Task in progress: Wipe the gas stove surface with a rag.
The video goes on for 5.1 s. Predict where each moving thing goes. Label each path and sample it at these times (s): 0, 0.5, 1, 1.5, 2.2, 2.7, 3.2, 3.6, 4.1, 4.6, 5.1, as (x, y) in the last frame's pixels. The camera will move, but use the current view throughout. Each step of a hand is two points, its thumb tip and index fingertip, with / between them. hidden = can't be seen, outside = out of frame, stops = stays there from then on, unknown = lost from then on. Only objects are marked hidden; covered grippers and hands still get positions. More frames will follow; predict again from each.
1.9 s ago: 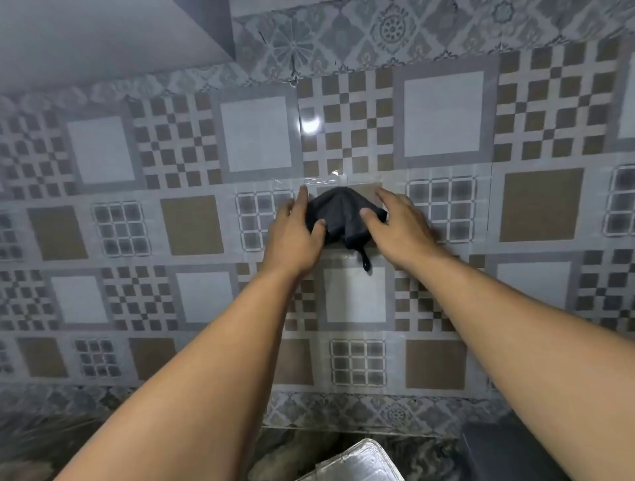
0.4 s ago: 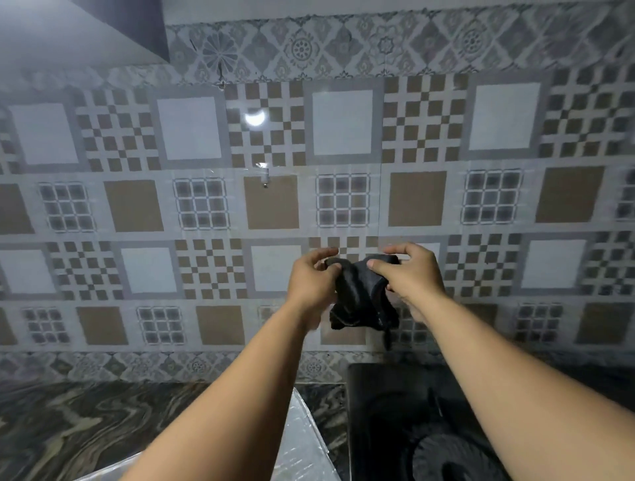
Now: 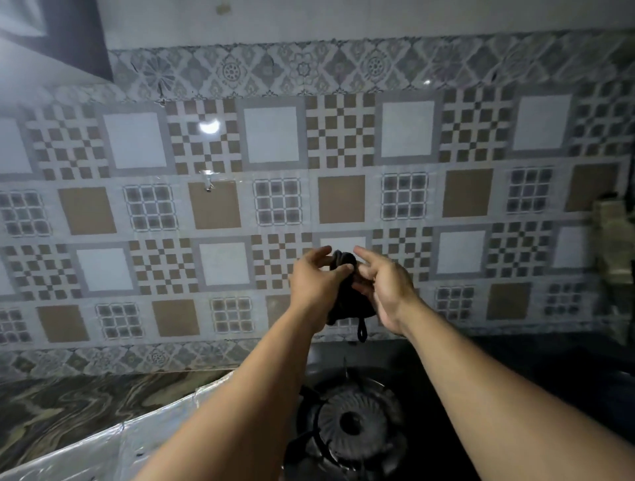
dark gray rag: (348, 293) (406, 312) (368, 318) (323, 320) (301, 353) (308, 353) (325, 347) (343, 346) (379, 345) (434, 345) (477, 347)
left hand: (349, 265)/(329, 249) (392, 296)/(394, 281) (315, 331)/(314, 320) (285, 381)/(291, 374) (287, 379)/(288, 374) (292, 373)/(290, 351) (308, 364)/(297, 357) (312, 361)/(303, 345) stops
right hand: (364, 268)/(352, 250) (387, 330)/(397, 272) (368, 325)/(374, 294) (325, 322)/(326, 295) (299, 348)/(292, 330) (312, 356)/(299, 345) (330, 352)/(321, 341) (349, 349)/(342, 337) (379, 348)/(376, 336) (439, 346)/(435, 333) (484, 347)/(483, 337)

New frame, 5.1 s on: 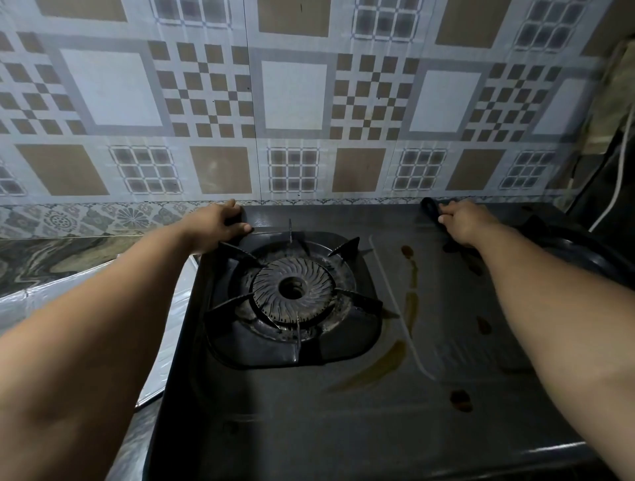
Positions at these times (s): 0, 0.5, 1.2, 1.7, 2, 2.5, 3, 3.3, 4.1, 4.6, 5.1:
dark gray rag: (435, 214) (435, 213) (433, 213) (420, 216) (429, 209) (477, 205) (495, 203) (510, 204) (548, 207) (552, 206) (515, 156)
left hand: (250, 227)/(241, 208) (286, 205)/(273, 189) (406, 222)/(398, 214) (404, 220)/(394, 213) (404, 221)/(396, 210) (404, 221)/(394, 212) (403, 221)/(395, 210) (403, 219)/(395, 208) (401, 220)/(394, 208) (401, 216)/(395, 209) (371, 213)/(369, 208)
right hand: (443, 215)/(444, 205) (443, 215)/(441, 210) (441, 214)/(435, 213) (425, 211)/(420, 196) (438, 210)/(432, 208) (486, 210)/(482, 203) (500, 208)/(500, 201) (515, 210)/(514, 203) (555, 210)/(554, 211) (569, 212)/(566, 208) (527, 156)/(523, 144)

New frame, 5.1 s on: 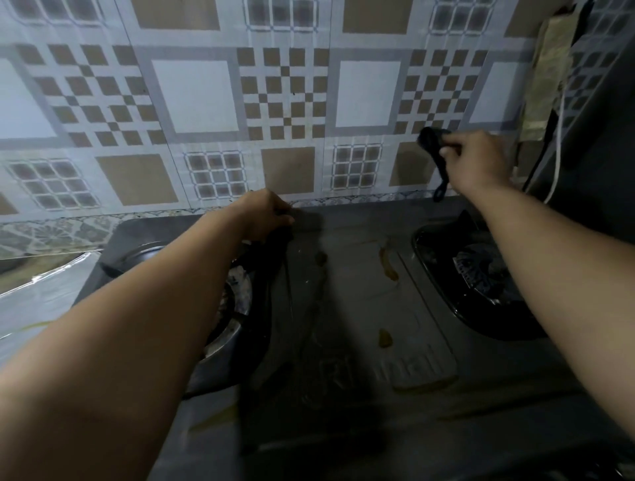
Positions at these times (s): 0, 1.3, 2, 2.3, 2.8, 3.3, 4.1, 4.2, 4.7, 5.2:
dark gray rag: (436, 149) (288, 246) (378, 243) (366, 254) (295, 281) (287, 309) (398, 306) stops
left hand: (289, 218)/(292, 212) (260, 231)/(262, 221) (261, 230)/(267, 217) (261, 231)/(268, 217) (261, 231)/(267, 217) (259, 229)/(266, 216) (260, 230)/(267, 218) (261, 230)/(267, 217) (258, 232)/(256, 228) (195, 253)/(195, 235)
right hand: (445, 148)/(444, 135) (292, 241)/(293, 234) (390, 257)/(392, 248) (378, 260)/(381, 257) (299, 287)/(303, 268) (289, 325)/(288, 299) (410, 320)/(412, 303) (413, 321)/(414, 308) (414, 322)/(413, 309) (410, 317)/(413, 305)

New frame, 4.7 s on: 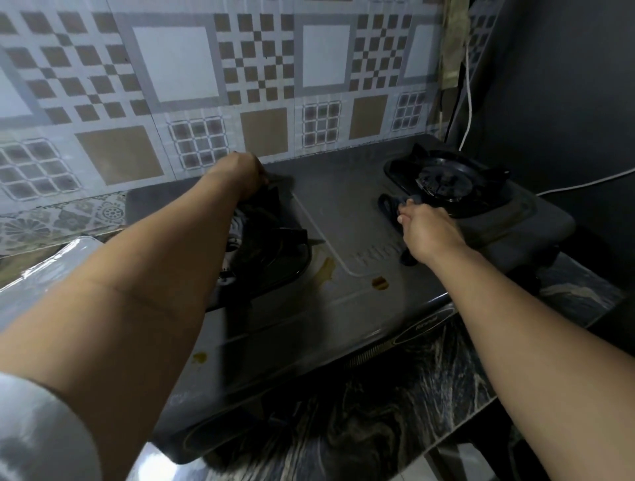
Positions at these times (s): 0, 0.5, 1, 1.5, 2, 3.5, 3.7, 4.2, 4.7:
dark gray rag: (393, 210) (390, 211) (393, 210) (388, 219) (359, 236) (216, 330) (192, 343) (163, 367) (263, 320)
left hand: (268, 178)/(261, 178) (241, 187)/(229, 178) (193, 324)/(156, 294) (211, 413)/(151, 350) (217, 411)/(154, 341) (210, 427)/(159, 375) (212, 432)/(161, 365) (210, 435)/(164, 361) (241, 386)/(179, 316)
right hand: (406, 216)/(401, 212) (403, 214)/(400, 209) (392, 221)/(400, 209) (398, 222)/(397, 213) (376, 240)/(368, 231) (219, 353)/(218, 316) (197, 375)/(197, 330) (177, 389)/(178, 351) (276, 334)/(274, 298)

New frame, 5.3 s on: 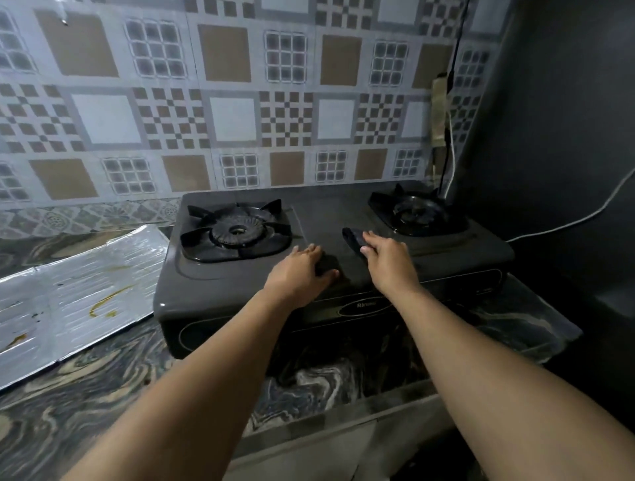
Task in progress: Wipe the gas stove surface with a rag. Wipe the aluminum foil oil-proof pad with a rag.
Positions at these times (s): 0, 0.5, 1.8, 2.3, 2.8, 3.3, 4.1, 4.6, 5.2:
dark gray rag: (355, 241) (343, 246) (421, 245) (462, 232) (470, 229) (474, 228) (404, 215) (231, 234) outside
left hand: (337, 272)/(320, 248) (342, 270)/(324, 248) (349, 270)/(333, 248) (349, 270)/(332, 247) (350, 270)/(332, 248) (350, 270)/(331, 248) (348, 242)/(331, 235) (221, 230)/(220, 231) outside
right hand: (364, 247)/(365, 235) (356, 240)/(347, 222) (422, 251)/(424, 237) (459, 240)/(458, 230) (474, 233)/(474, 226) (487, 233)/(482, 229) (408, 216)/(405, 200) (244, 250)/(237, 229) outside

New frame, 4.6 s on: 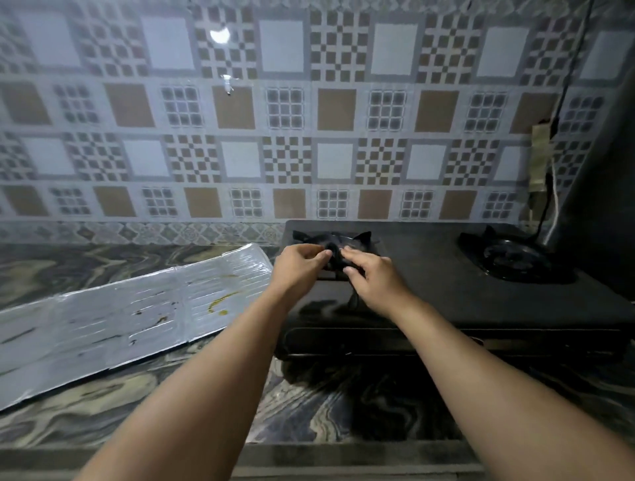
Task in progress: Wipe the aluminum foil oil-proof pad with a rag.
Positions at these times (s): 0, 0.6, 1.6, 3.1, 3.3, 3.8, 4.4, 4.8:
dark gray rag: (337, 256) (121, 306) outside outside outside outside outside outside
left hand: (331, 252)/(327, 253) (109, 305)/(115, 299) outside outside outside outside outside outside
right hand: (347, 270)/(341, 252) (137, 311)/(114, 303) outside outside outside outside outside outside

